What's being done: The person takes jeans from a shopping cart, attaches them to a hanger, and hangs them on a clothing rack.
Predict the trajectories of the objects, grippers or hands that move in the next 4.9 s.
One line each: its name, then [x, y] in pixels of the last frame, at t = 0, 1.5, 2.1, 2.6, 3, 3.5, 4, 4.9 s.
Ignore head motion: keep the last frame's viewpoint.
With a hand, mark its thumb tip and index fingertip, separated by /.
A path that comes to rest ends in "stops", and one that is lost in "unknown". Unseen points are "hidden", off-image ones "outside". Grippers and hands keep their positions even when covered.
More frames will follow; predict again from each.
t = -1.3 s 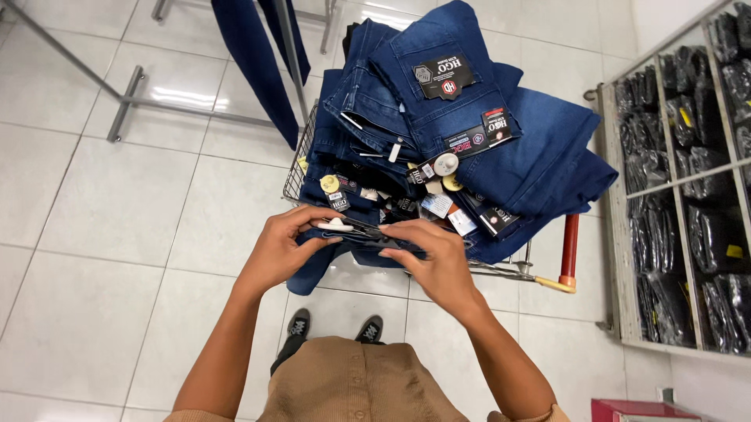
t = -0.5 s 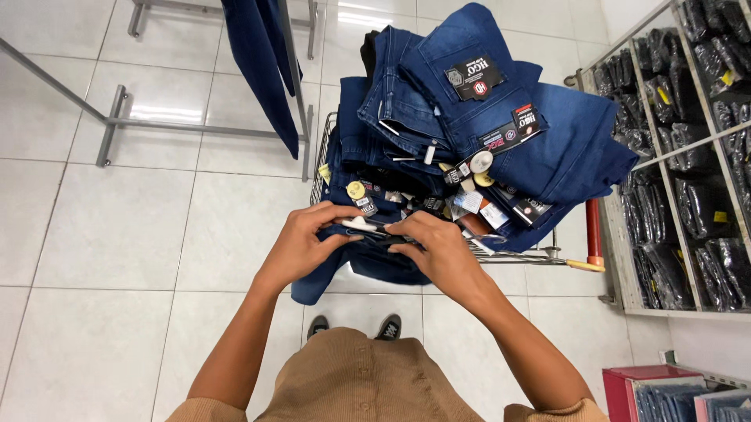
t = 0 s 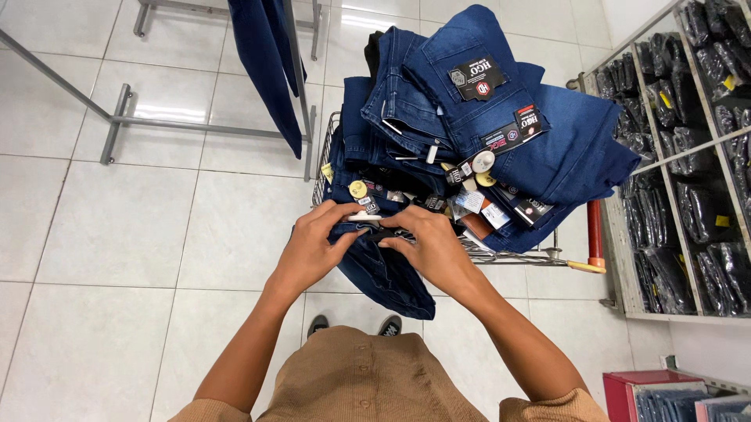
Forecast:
blue denim jeans: [375, 267] [399, 262] [367, 255] [376, 256] [361, 252] [338, 245] [385, 264] [379, 275]
black clip hanger with metal hook: [405, 234] [427, 229] [435, 239] [439, 240] [398, 232] [342, 220] [338, 229] [333, 251]
left hand: [361, 233]/[365, 209] [393, 234]/[387, 211] [377, 231]/[372, 207] [375, 234]/[371, 210] [341, 232]/[331, 206] [271, 210]/[250, 184] [393, 270]/[394, 227] [400, 244]/[394, 236]
right hand: [384, 242]/[380, 222] [405, 240]/[406, 205] [384, 241]/[383, 235] [394, 249]/[401, 234] [408, 276]/[430, 232] [394, 260]/[403, 246] [391, 259]/[399, 246] [409, 257]/[420, 259]

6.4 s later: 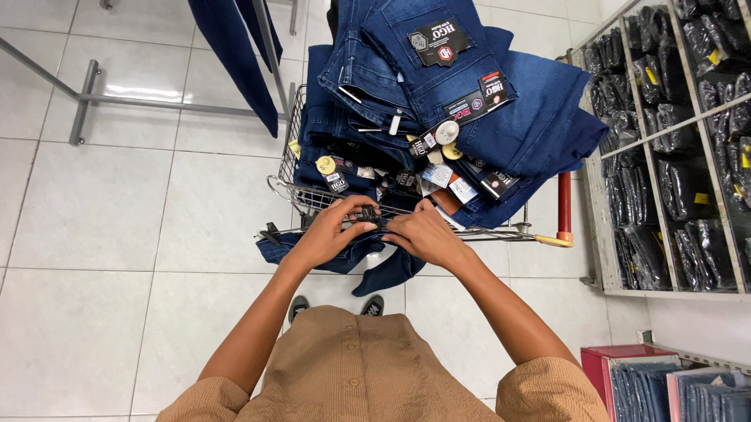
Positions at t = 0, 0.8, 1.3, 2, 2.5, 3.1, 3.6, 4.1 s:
blue denim jeans: [358, 252] [365, 260] [364, 259] [345, 264] [340, 252] [391, 274] [415, 251] [350, 226]
black clip hanger with metal hook: [307, 225] [323, 226] [316, 230] [298, 237] [323, 214] [404, 233] [429, 208] [375, 208]
left hand: [375, 226]/[377, 201] [384, 239]/[382, 218] [379, 242]/[377, 222] [355, 239]/[353, 215] [304, 241]/[288, 225] [344, 208]/[343, 221] [356, 203]/[345, 184] [301, 204]/[287, 180]
right hand: [386, 239]/[396, 239] [393, 239]/[411, 244] [395, 244]/[396, 244] [367, 233]/[367, 223] [379, 234]/[373, 215] [437, 275]/[428, 256] [509, 258]/[510, 233] [418, 244]/[425, 233]

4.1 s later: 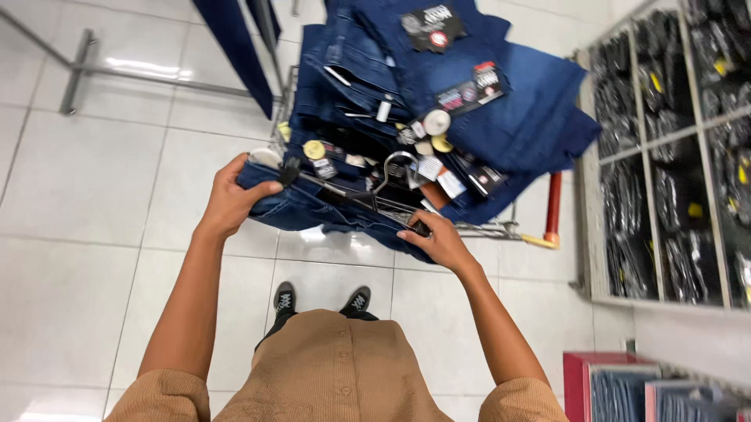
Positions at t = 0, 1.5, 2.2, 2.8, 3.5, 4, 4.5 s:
blue denim jeans: [331, 213] [112, 152] outside outside outside outside outside
black clip hanger with metal hook: [358, 197] [50, 82] outside outside outside outside outside
left hand: [281, 188]/[269, 162] outside outside outside outside outside outside
right hand: [400, 236]/[409, 226] [89, 98]/[107, 100] outside outside outside outside outside

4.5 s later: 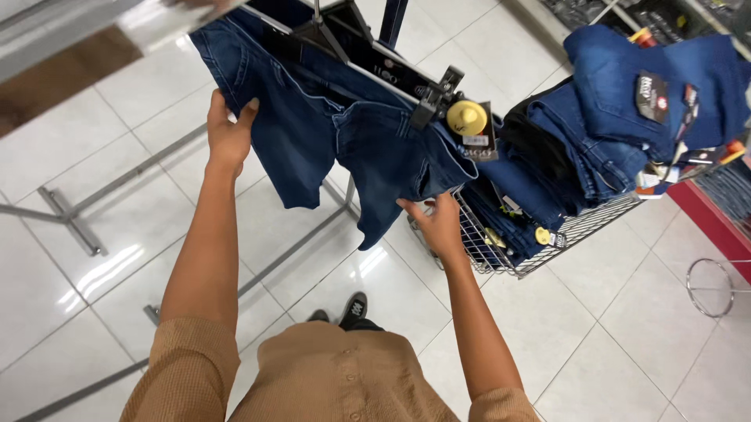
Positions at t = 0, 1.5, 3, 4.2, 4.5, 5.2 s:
blue denim jeans: [334, 141] [352, 162] [409, 162] [414, 123] [416, 128] [360, 117]
left hand: [253, 99]/[243, 90] [228, 179]/[225, 183] [310, 270]/[310, 252] [280, 195]/[287, 200] [287, 217]/[288, 220] [295, 246]/[288, 250]
right hand: [405, 199]/[417, 180] [416, 243]/[423, 248] [344, 291]/[351, 290] [312, 219]/[314, 235] [299, 230]/[304, 239] [314, 253]/[320, 257]

